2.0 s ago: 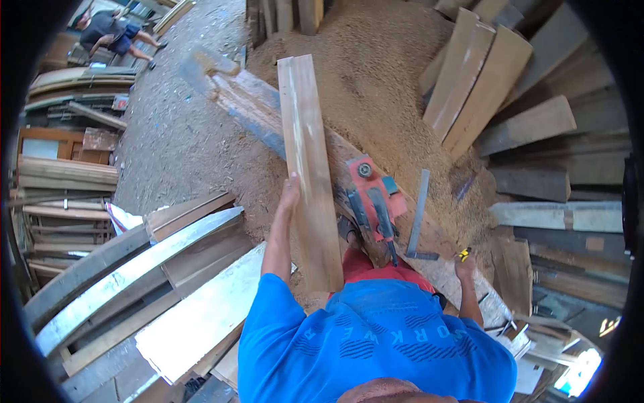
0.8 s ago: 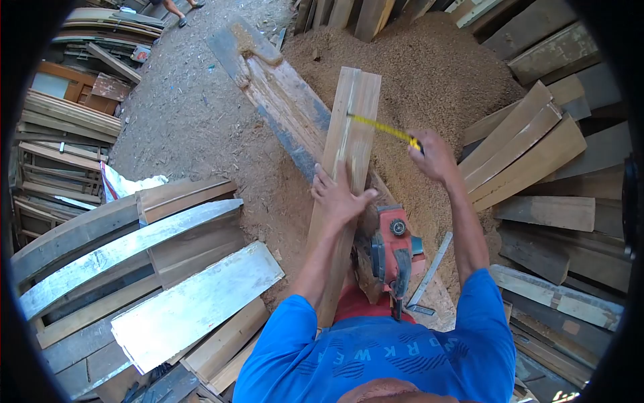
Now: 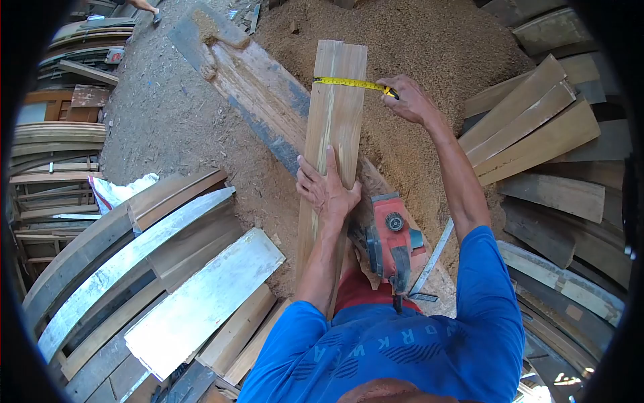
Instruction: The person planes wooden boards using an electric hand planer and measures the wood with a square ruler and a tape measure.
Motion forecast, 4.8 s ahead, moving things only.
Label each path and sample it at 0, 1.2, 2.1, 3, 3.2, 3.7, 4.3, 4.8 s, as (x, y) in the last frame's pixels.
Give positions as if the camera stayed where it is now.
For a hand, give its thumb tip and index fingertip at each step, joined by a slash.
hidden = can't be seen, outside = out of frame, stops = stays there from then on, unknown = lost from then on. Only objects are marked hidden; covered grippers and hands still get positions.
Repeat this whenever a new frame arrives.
light wooden board: (331, 166) (329, 223) (361, 250) (296, 265) (304, 244) (336, 244) (320, 323) (284, 251)
yellow tape measure: (389, 93) (452, 302) hidden hidden hidden hidden hidden hidden
red electric hand planer: (393, 244) (393, 244) (392, 243) (400, 260) (407, 263) (399, 290) (374, 286) (343, 242)
left hand: (353, 183)/(328, 145) (318, 293)/(312, 275) (323, 317)/(314, 289) (360, 285)/(328, 265) (361, 265)/(327, 244) (368, 260)/(341, 234) (396, 324)/(405, 312) (381, 301)/(385, 292)
right hand: (387, 100)/(382, 83) (442, 309)/(463, 301) (394, 280)/(402, 261) (400, 293)/(398, 276) (407, 296)/(406, 281) (410, 334)/(406, 323) (375, 336)/(382, 313) (336, 294)/(347, 269)

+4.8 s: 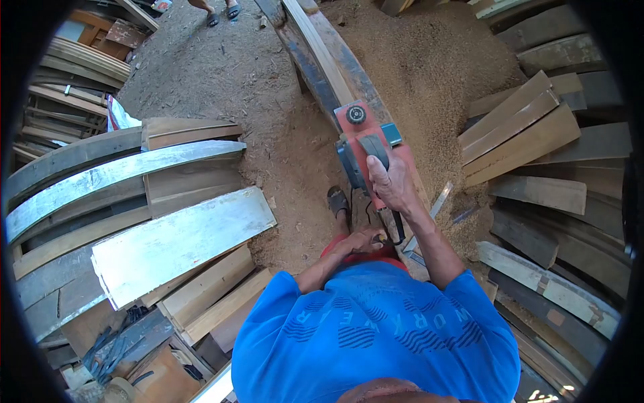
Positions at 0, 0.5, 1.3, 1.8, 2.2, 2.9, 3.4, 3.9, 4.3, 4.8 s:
light wooden board: (345, 99) (318, 51) (330, 82) (307, 39) (286, 19) (299, 33) (339, 65) (372, 108) (377, 117) (383, 110)
red electric hand planer: (367, 151) (347, 105) (318, 50) (299, 19) (288, 3) (353, 36) (455, 207) (472, 261) (462, 316) (454, 323)
left hand: (380, 247)/(384, 238) (364, 215)/(363, 207) (324, 112)/(314, 107) (317, 81)/(306, 82) (317, 81)/(304, 81) (319, 81)/(306, 84) (334, 86)/(304, 78) (342, 99)/(337, 87) (351, 98)/(327, 79) (357, 126)/(345, 116)
right hand: (370, 159)/(372, 163) (341, 94)/(343, 100) (305, 23)/(315, 44) outside/(288, 3) outside (342, 1)/(340, 13) (475, 194)/(467, 199) (496, 271)/(486, 272) (482, 333)/(478, 330) (484, 329)/(481, 326)

